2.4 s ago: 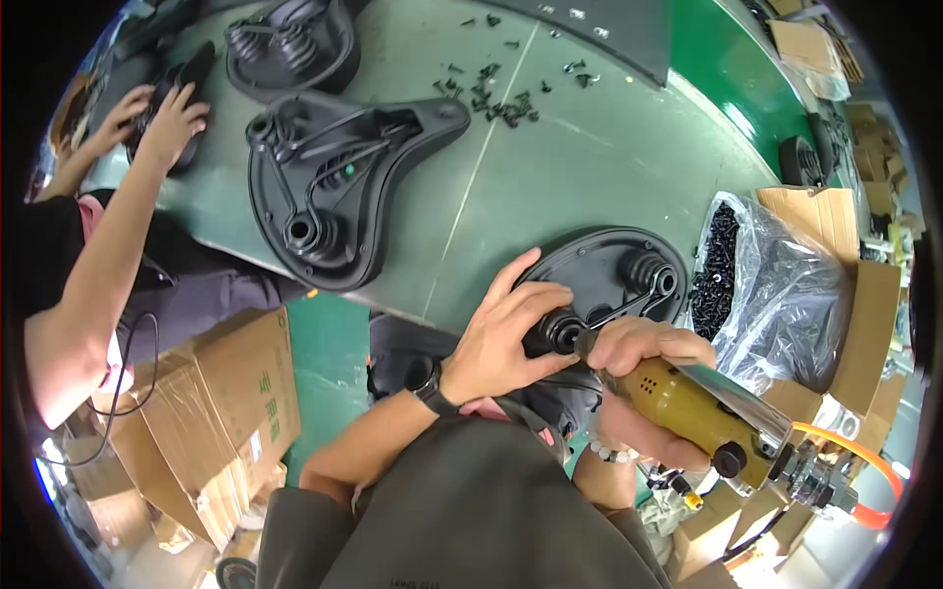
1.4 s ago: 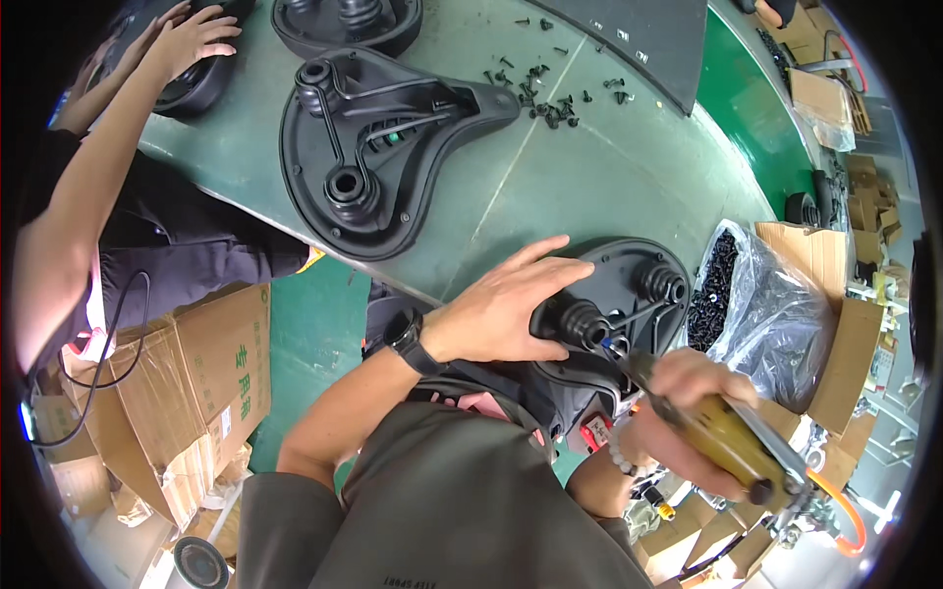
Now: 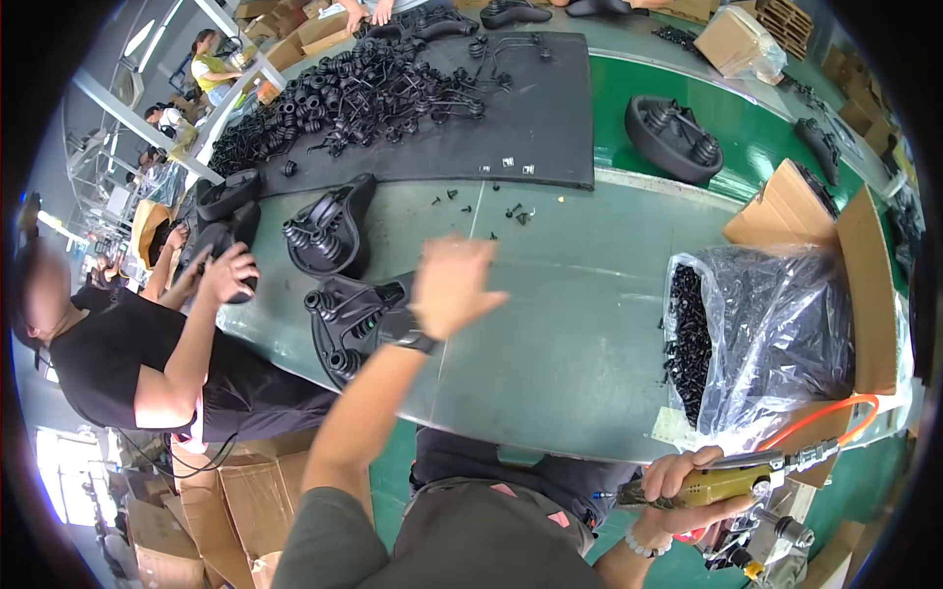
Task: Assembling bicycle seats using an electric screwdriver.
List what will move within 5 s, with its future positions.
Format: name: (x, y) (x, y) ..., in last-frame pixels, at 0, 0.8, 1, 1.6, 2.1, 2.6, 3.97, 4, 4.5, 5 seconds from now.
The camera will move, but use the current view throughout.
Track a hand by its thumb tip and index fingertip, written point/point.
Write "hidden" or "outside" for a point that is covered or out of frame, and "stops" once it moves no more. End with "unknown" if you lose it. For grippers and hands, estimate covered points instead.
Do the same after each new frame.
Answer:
yellow powered screwdriver: (707, 486) (656, 547) (644, 534) (590, 508) (604, 508) (581, 493) (514, 430) (512, 430) (509, 428) (570, 504)
black bicycle seat with springs: (357, 327) (357, 327) (357, 327) (357, 327) (357, 327) (557, 381) (545, 363) (543, 363) (547, 360) (544, 395)
left hand: (498, 296)/(489, 247) (524, 372)/(522, 353) (475, 277)/(469, 264) (478, 423)/(491, 425) (477, 425)/(476, 391) (514, 405)/(514, 362) (513, 402)/(509, 363) (514, 402)/(509, 363) (515, 408)/(508, 368) (451, 281)/(453, 275)
right hand: (751, 504)/(702, 458) (709, 585)/(641, 522) (707, 571)/(622, 510) outside/(603, 462) outside/(623, 457) outside/(588, 436) (502, 507)/(504, 373) (501, 506)/(503, 373) (473, 466)/(490, 393) (596, 580)/(564, 442)

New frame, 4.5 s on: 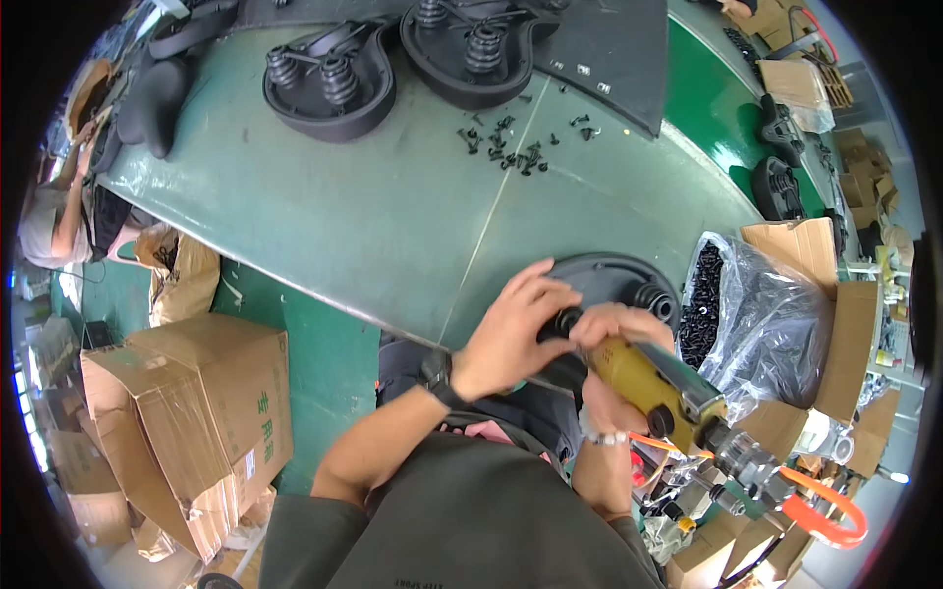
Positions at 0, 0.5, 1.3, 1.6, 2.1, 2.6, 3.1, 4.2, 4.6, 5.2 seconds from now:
yellow powered screwdriver: (656, 390) (714, 471) (725, 481) (748, 486) (752, 438) (715, 367) (702, 351) (743, 383) (697, 347) (764, 398)
black bicycle seat with springs: (607, 297) (586, 331) (586, 331) (594, 343) (592, 347) (586, 344) (590, 344) (601, 342) (591, 342) (616, 345)
small black screw: hidden hidden (599, 390) (652, 381) (679, 331) hidden hidden hidden hidden hidden
left hand: (563, 342)/(577, 298) (496, 170)/(499, 164) (575, 388)/(591, 386) (611, 337)/(615, 322) (550, 362)/(551, 325) (586, 339)/(602, 289) (586, 336)/(606, 287) (570, 333)/(592, 284) (577, 336)/(600, 289) (593, 326)/(609, 289)
right hand: (621, 434)/(606, 337) (717, 533)/(728, 415) (725, 539)/(761, 434) (741, 552)/(785, 451) (735, 522)/(783, 389) (697, 423)/(693, 295) (691, 427)/(670, 284) (739, 431)/(723, 316) (675, 416)/(644, 288) (763, 460)/(748, 339)

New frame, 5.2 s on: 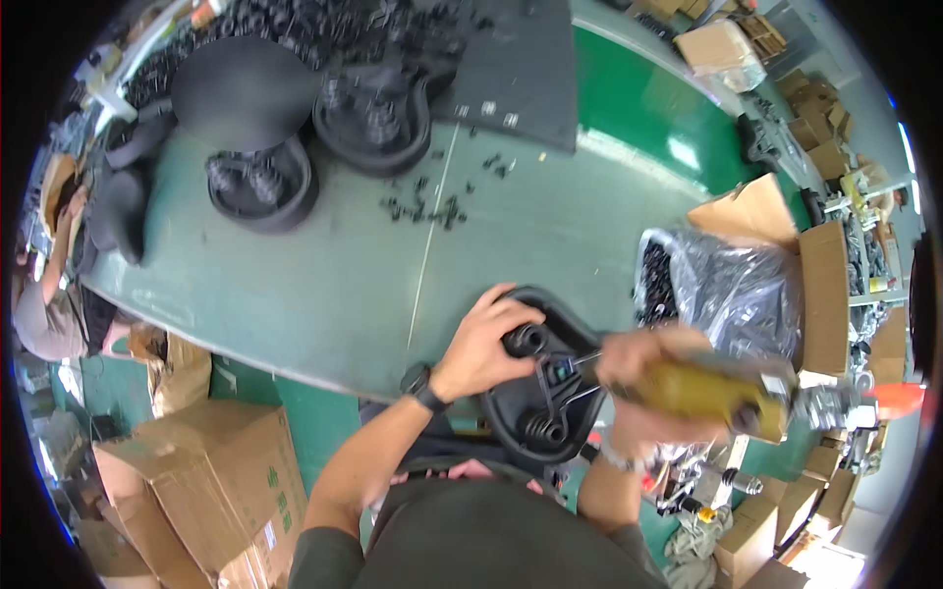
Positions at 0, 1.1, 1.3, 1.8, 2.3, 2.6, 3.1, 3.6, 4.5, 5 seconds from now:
yellow powered screwdriver: (700, 393) (698, 450) (697, 450) (683, 470) (676, 496) (661, 510) (683, 484) (704, 451) (698, 395) (637, 321)
black bicycle seat with springs: (542, 375) (692, 124) stops
black bicycle seat with springs: (377, 115) (381, 111) (433, 195) (532, 354) (532, 354) (532, 354) (532, 354) (541, 376) (538, 370) (518, 377)
small black screw: hidden hidden hidden hidden hidden (503, 436) (514, 444) (556, 409) (565, 342) hidden
left hand: (531, 359)/(538, 320) (410, 158)/(395, 131) (429, 297)/(430, 270) (460, 322)/(448, 307) (445, 304)/(440, 300) (500, 438)/(514, 423) (491, 332)/(477, 280) (511, 358)/(509, 309) (520, 370)/(514, 311) (528, 368)/(517, 317)
right hand: (719, 455)/(666, 339) (724, 468)/(683, 412) (729, 473)/(681, 420) (723, 499)/(663, 441) (704, 530)/(657, 456) (677, 567)/(668, 476) (710, 537)/(700, 443) (743, 511)/(720, 410) (731, 471)/(708, 353) (636, 356)/(575, 279)

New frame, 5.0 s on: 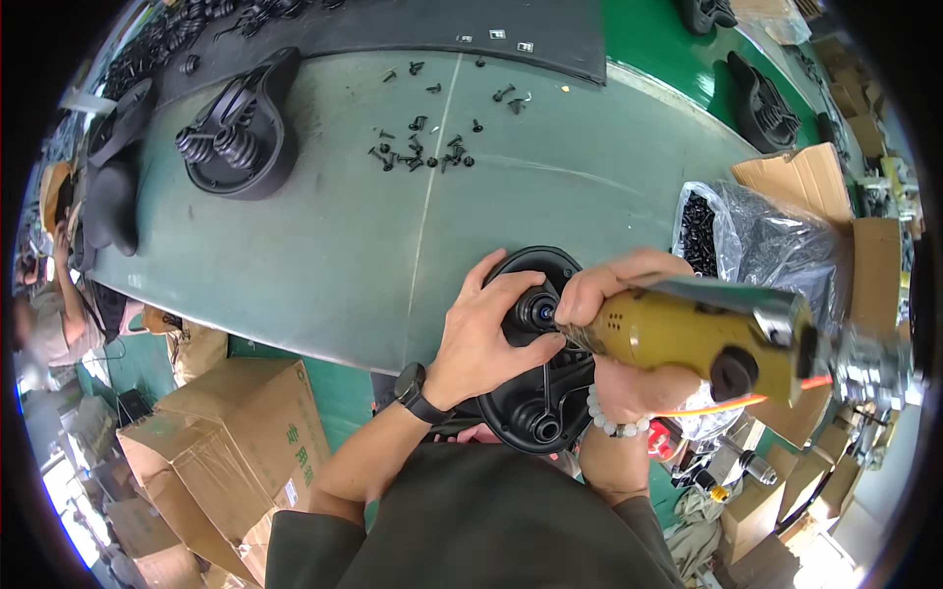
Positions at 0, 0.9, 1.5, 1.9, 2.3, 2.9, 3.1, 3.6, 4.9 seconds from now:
yellow powered screwdriver: (690, 334) (718, 478) (690, 530) (690, 529) (714, 526) (709, 504) (701, 509) (639, 444) (614, 470)
black bicycle seat with springs: (536, 356) (554, 353) (554, 353) (554, 353) (551, 330) (554, 325) (556, 323) (545, 324) (519, 338)
small black screw: hidden hidden (539, 434) (543, 447) (590, 448) (569, 438) (572, 441) hidden hidden
left hand: (549, 341)/(537, 281) (477, 160)/(469, 142) (517, 398)/(539, 404) (516, 409)/(545, 378) (525, 409)/(523, 361) (523, 405)/(525, 357) (525, 400)/(524, 344) (525, 398)/(526, 356) (530, 402)/(535, 368)
right hand: (684, 402)/(611, 254) (749, 538)/(732, 421) (699, 586)/(729, 509) (698, 584)/(739, 503) (725, 583)/(763, 498) (723, 569)/(740, 469) (703, 575)/(727, 474) (612, 497)/(567, 384) (623, 530)/(591, 413)

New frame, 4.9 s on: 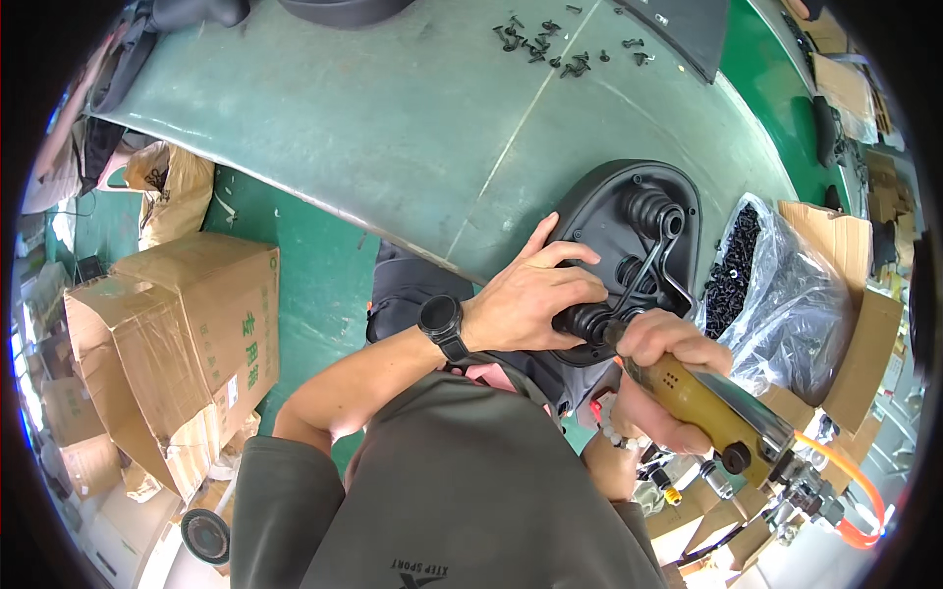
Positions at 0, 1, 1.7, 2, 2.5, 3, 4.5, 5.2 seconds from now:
yellow powered screwdriver: (704, 408) (726, 404) (677, 348) (759, 437) (760, 486) (767, 463) (776, 318) (758, 288)
black bicycle seat with springs: (626, 253) (832, 154) stops
black bicycle seat with springs: (346, 9) (346, 9) (340, 25) (592, 241) (687, 288) (687, 288) (607, 288) (599, 292)
left hand: (572, 337)/(599, 300) outside (268, 62)/(267, 82) (511, 192)/(490, 161) (561, 75)/(551, 68) (621, 295)/(630, 312) (601, 276)/(631, 224) (601, 270)/(625, 218)
right hand: (693, 477)/(695, 343) (728, 422)/(726, 352) (648, 326)/(674, 303) (767, 484)/(762, 391) (742, 537)/(775, 447) (749, 533)/(808, 432) (757, 359)/(729, 239) (767, 380)/(719, 218)

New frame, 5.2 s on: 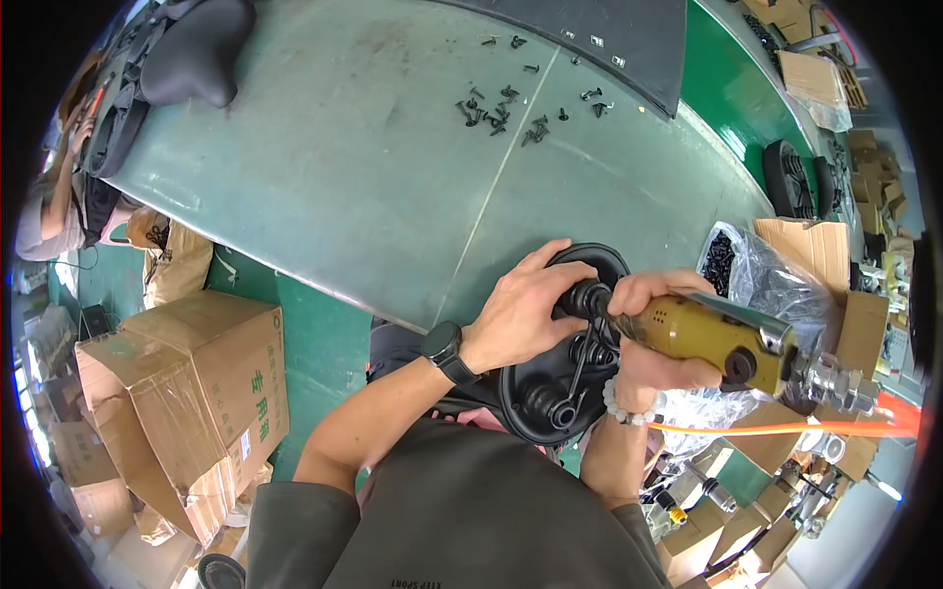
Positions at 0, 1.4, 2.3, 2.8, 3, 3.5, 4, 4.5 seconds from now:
yellow powered screwdriver: (707, 339) (769, 419) (793, 414) (775, 386) (761, 370) (716, 369) (764, 393) (733, 363)
black bicycle seat with springs: (567, 349) (596, 348) (618, 360) (597, 355) stops
small black screw: hidden (684, 320) (704, 314) hidden hidden hidden hidden hidden
left hand: (572, 325)/(590, 275) (579, 343)/(592, 273) (607, 341)/(629, 295) (582, 356)/(579, 274) (588, 358)/(583, 275) (599, 359)/(589, 275) (593, 359)/(586, 278) (590, 355)/(586, 276)
right hand: (717, 423)/(670, 274) (743, 517)/(780, 358) (805, 494)/(829, 393) (766, 479)/(780, 330) (760, 443)/(729, 297) (706, 461)/(675, 296) (761, 493)/(755, 325) (739, 419)/(679, 285)

